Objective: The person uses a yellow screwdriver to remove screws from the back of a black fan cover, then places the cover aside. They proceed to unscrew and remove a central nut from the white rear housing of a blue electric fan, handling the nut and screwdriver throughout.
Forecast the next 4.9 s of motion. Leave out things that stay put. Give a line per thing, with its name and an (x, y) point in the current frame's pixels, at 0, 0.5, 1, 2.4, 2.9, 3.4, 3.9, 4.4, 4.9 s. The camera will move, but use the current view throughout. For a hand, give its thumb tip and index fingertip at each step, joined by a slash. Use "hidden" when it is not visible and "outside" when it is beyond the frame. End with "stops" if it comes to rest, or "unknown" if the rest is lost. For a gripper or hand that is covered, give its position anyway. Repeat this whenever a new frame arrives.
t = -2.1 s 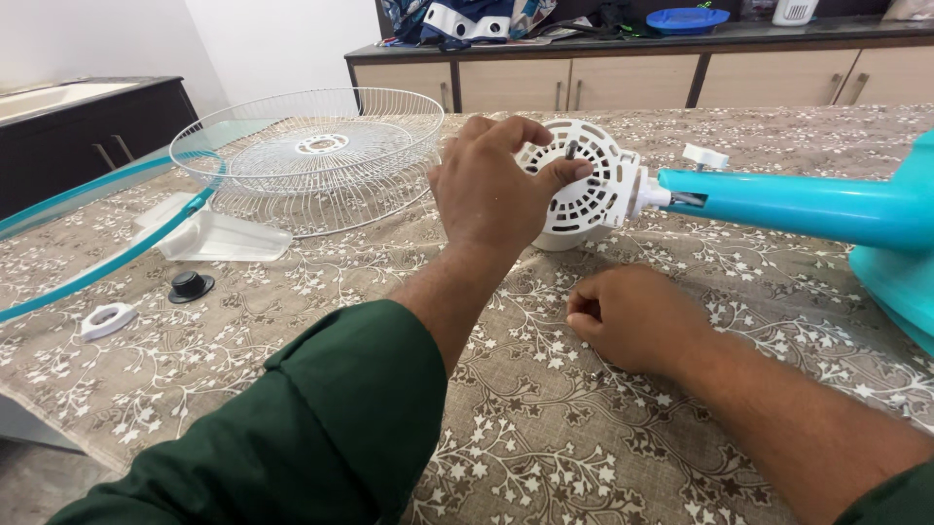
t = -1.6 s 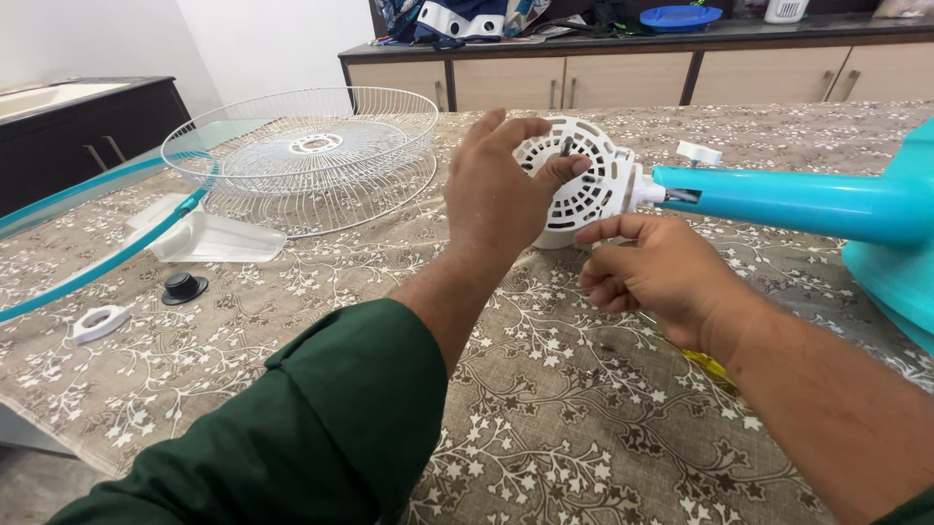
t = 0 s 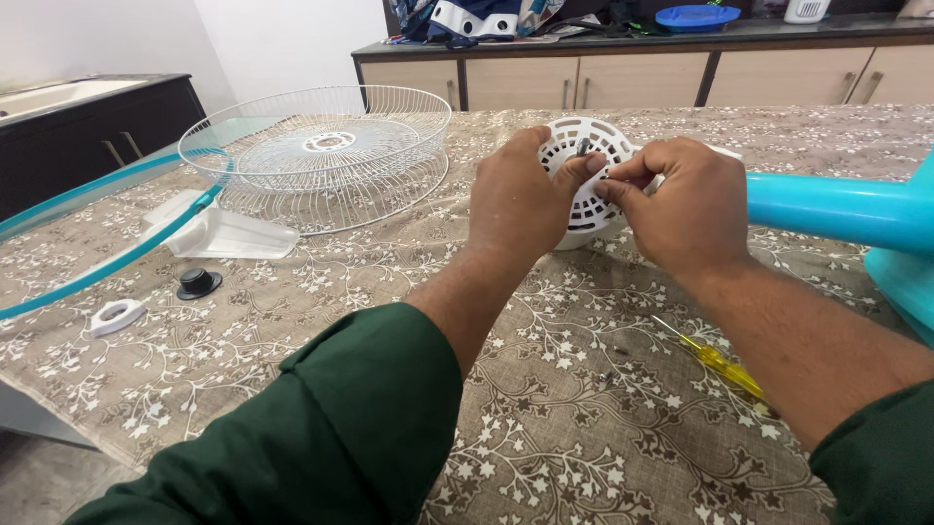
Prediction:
yellow screwdriver: (715, 360) (715, 360) (715, 360) (717, 317) (692, 169) (692, 136) (671, 137) (641, 132) (631, 151)
left hand: (603, 161)/(542, 138) (604, 158)/(544, 139) (604, 159)/(544, 139) (597, 161)/(544, 144) (597, 170)/(572, 154) (596, 173)/(575, 165) (596, 173)/(572, 168) stops
right hand: (596, 190)/(615, 179) (605, 189)/(615, 176) (613, 187)/(618, 175) (722, 327)/(712, 317) (676, 182)/(678, 159) (684, 131)/(710, 93) (654, 143)/(683, 94) (662, 110)/(653, 58) (614, 118)/(639, 92)

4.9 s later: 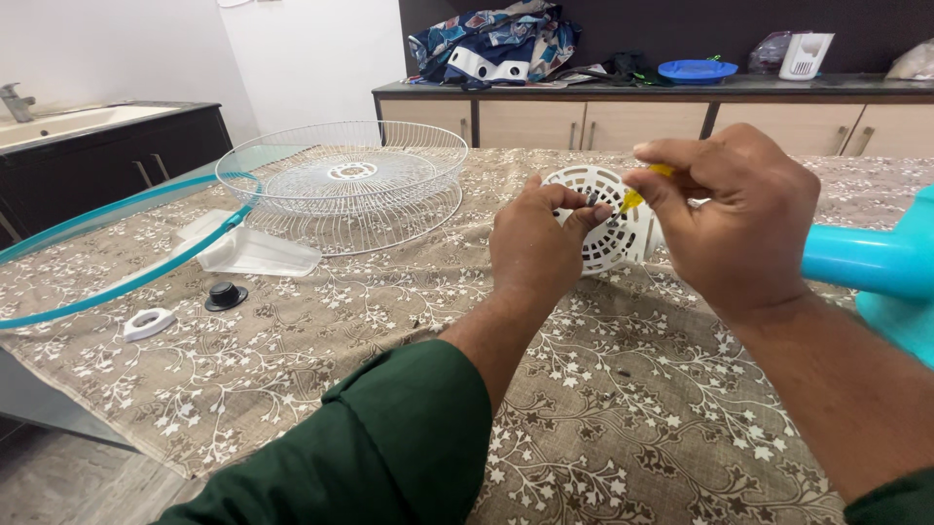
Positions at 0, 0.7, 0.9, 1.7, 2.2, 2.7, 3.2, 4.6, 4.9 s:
yellow screwdriver: (636, 194) (634, 192) (637, 178) (642, 187) (644, 187) (648, 197) (643, 199) (650, 202) (662, 226)
right hand: (621, 166)/(643, 145) (636, 153)/(648, 135) (654, 164)/(656, 134) (656, 167)/(665, 144) (662, 173)/(674, 155) (645, 171)/(690, 143) (652, 179)/(659, 158) (653, 162)/(692, 167) (656, 192)/(712, 206)

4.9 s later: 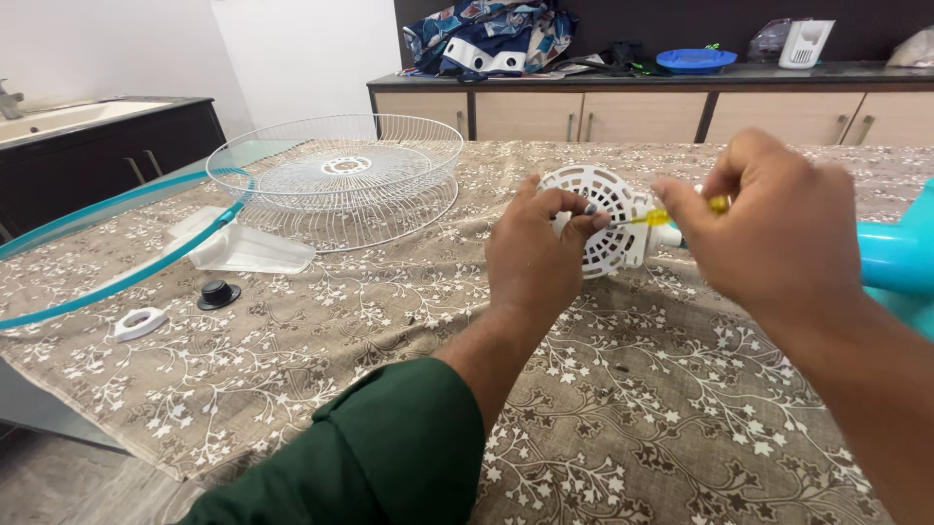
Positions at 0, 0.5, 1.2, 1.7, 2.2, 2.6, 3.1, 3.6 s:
yellow screwdriver: (660, 216) (621, 328) (594, 344) (603, 320) (607, 322) (613, 339) (612, 321) (598, 308)
white motor housing of blue fan: (593, 222) (579, 250) (572, 253) stops
left hand: (605, 215)/(584, 212) (586, 265)/(567, 252) (574, 278)/(553, 260) (572, 295)/(567, 275) stops
right hand: (654, 181)/(711, 195) (626, 312)/(605, 339) (601, 323)/(573, 354) (596, 320)/(591, 340) (625, 313)/(601, 338) (610, 312)/(600, 331) (626, 311)/(609, 325) (598, 310)/(580, 327)

